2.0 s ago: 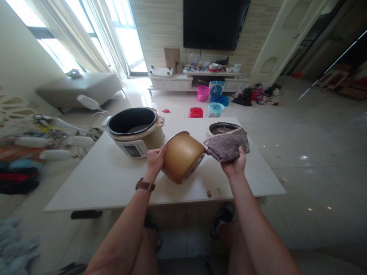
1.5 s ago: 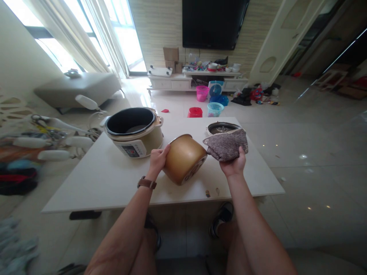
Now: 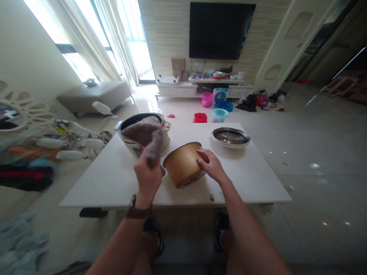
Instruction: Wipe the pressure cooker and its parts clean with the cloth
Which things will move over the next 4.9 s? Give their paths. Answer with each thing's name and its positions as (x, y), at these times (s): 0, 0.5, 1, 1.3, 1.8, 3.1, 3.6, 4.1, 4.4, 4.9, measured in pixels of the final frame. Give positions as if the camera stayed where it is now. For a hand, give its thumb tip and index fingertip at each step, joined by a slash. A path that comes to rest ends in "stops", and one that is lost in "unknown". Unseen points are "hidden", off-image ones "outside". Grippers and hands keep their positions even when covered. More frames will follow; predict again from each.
golden inner pot: (185, 165) (205, 167) (204, 173) (198, 168) (206, 172) (202, 169) (197, 166) (198, 166) (196, 165) (200, 168)
gray-brown cloth: (147, 136) (189, 153) (189, 156) (180, 152) (190, 155) (187, 153) (173, 159) (184, 150) (173, 153) (181, 152)
left hand: (160, 154)/(157, 144) (191, 174)/(200, 159) (194, 177)/(200, 155) (183, 161)/(181, 149) (197, 175)/(200, 156) (193, 171)/(194, 153) (175, 156)/(178, 154) (186, 166)/(186, 151) (176, 156)/(177, 149) (184, 163)/(182, 151)
right hand: (197, 158)/(196, 151) (209, 150)/(210, 146) (207, 148)/(211, 161) (205, 149)/(217, 162) (206, 148)/(216, 161) (203, 149)/(214, 162) (206, 149)/(218, 162) (206, 149)/(214, 162) (208, 150)/(215, 162) (205, 150)/(215, 161)

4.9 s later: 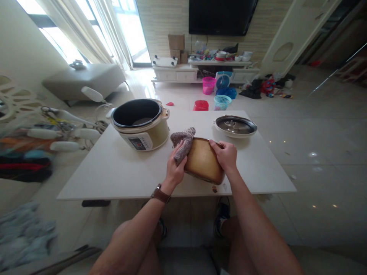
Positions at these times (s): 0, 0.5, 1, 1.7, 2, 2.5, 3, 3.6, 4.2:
gray-brown cloth: (183, 144) (174, 151) (181, 140) (180, 146) (179, 146) (177, 146) stops
left hand: (187, 155)/(184, 142) (176, 147)/(179, 144) (183, 153)/(182, 141) (182, 149)/(184, 143) stops
right hand: (210, 140)/(220, 153) (215, 142)/(225, 155) (215, 142)/(224, 155) (210, 142)/(215, 149) (215, 142)/(216, 148) (216, 145)/(218, 152) stops

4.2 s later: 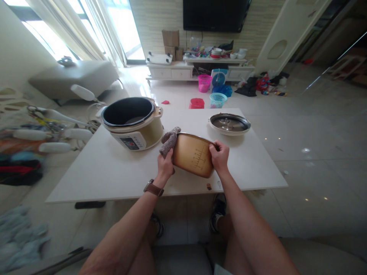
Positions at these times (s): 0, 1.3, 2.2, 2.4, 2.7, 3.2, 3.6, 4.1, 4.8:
gray-brown cloth: (169, 142) (172, 139) (174, 138) (167, 142) (167, 150) (167, 151) (170, 137) (167, 144) (171, 139)
left hand: (172, 147)/(173, 143) (177, 150)/(177, 140) (179, 154)/(178, 140) (170, 146)/(171, 142) (168, 146)/(171, 144) (169, 145)/(172, 146) (177, 154)/(175, 140) (171, 146)/(172, 143) (175, 150)/(175, 139)
right hand: (210, 145)/(214, 152) (208, 139)/(219, 151) (206, 140)/(217, 152) (207, 141)/(217, 152) (204, 140)/(212, 150) (212, 138)/(220, 152) (212, 138)/(219, 151) (220, 136)/(221, 151) (218, 137)/(221, 150)

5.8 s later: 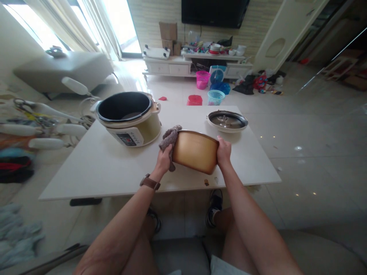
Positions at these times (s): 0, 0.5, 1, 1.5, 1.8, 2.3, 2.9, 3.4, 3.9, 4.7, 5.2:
gray-brown cloth: (169, 141) (171, 135) (166, 145) (171, 141) (168, 150) (170, 135) (164, 147) (172, 137) (168, 142) (162, 143) (169, 136)
left hand: (172, 143)/(174, 140) (173, 146)/(173, 138) (167, 141)/(172, 140) (173, 143)/(175, 137) (170, 142)/(175, 143) (172, 146)/(172, 139) (165, 141)/(170, 141) (175, 146)/(176, 137) (168, 140)/(172, 136) (164, 141)/(168, 138) (174, 146)/(173, 135)
right hand: (219, 133)/(222, 147) (218, 138)/(220, 146) (220, 138)/(221, 149) (217, 132)/(221, 148) (220, 136)/(223, 147) (217, 141)/(218, 148) (219, 137)/(220, 148) (218, 135)/(221, 148) (219, 138)/(222, 148) (216, 140)/(217, 150) (214, 135)/(218, 148)

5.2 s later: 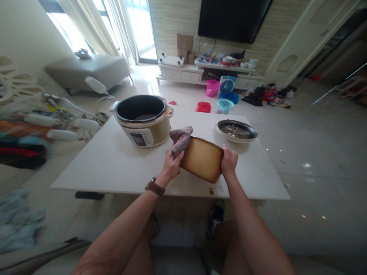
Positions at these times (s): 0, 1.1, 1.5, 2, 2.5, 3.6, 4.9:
gray-brown cloth: (181, 141) (174, 150) (183, 143) (176, 150) (186, 139) (174, 150) (181, 140)
left hand: (185, 150)/(185, 139) (176, 143)/(180, 144) (190, 154)/(190, 141) (178, 144)/(182, 142) (188, 155)/(190, 139) (175, 143)/(180, 141) (185, 151)/(185, 139)

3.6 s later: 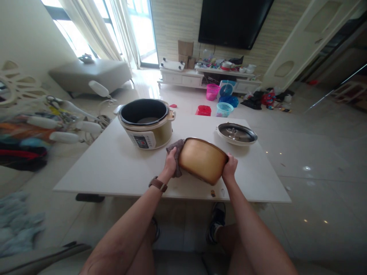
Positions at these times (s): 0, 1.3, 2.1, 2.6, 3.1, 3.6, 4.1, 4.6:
gray-brown cloth: (176, 153) (184, 142) (180, 145) (177, 154) (180, 143) (176, 150) (178, 154) (184, 142)
left hand: (177, 146)/(182, 144) (188, 154)/(188, 142) (184, 149)/(186, 143) (178, 146)/(184, 148) (181, 148)/(183, 142) (178, 146)/(181, 143) (180, 147)/(185, 146) (190, 154)/(190, 142)
right hand: (230, 151)/(229, 161) (227, 151)/(228, 159) (223, 146)/(226, 158) (228, 149)/(230, 159) (226, 153)/(225, 160) (224, 147)/(225, 158) (228, 147)/(230, 159) (227, 149)/(228, 158)

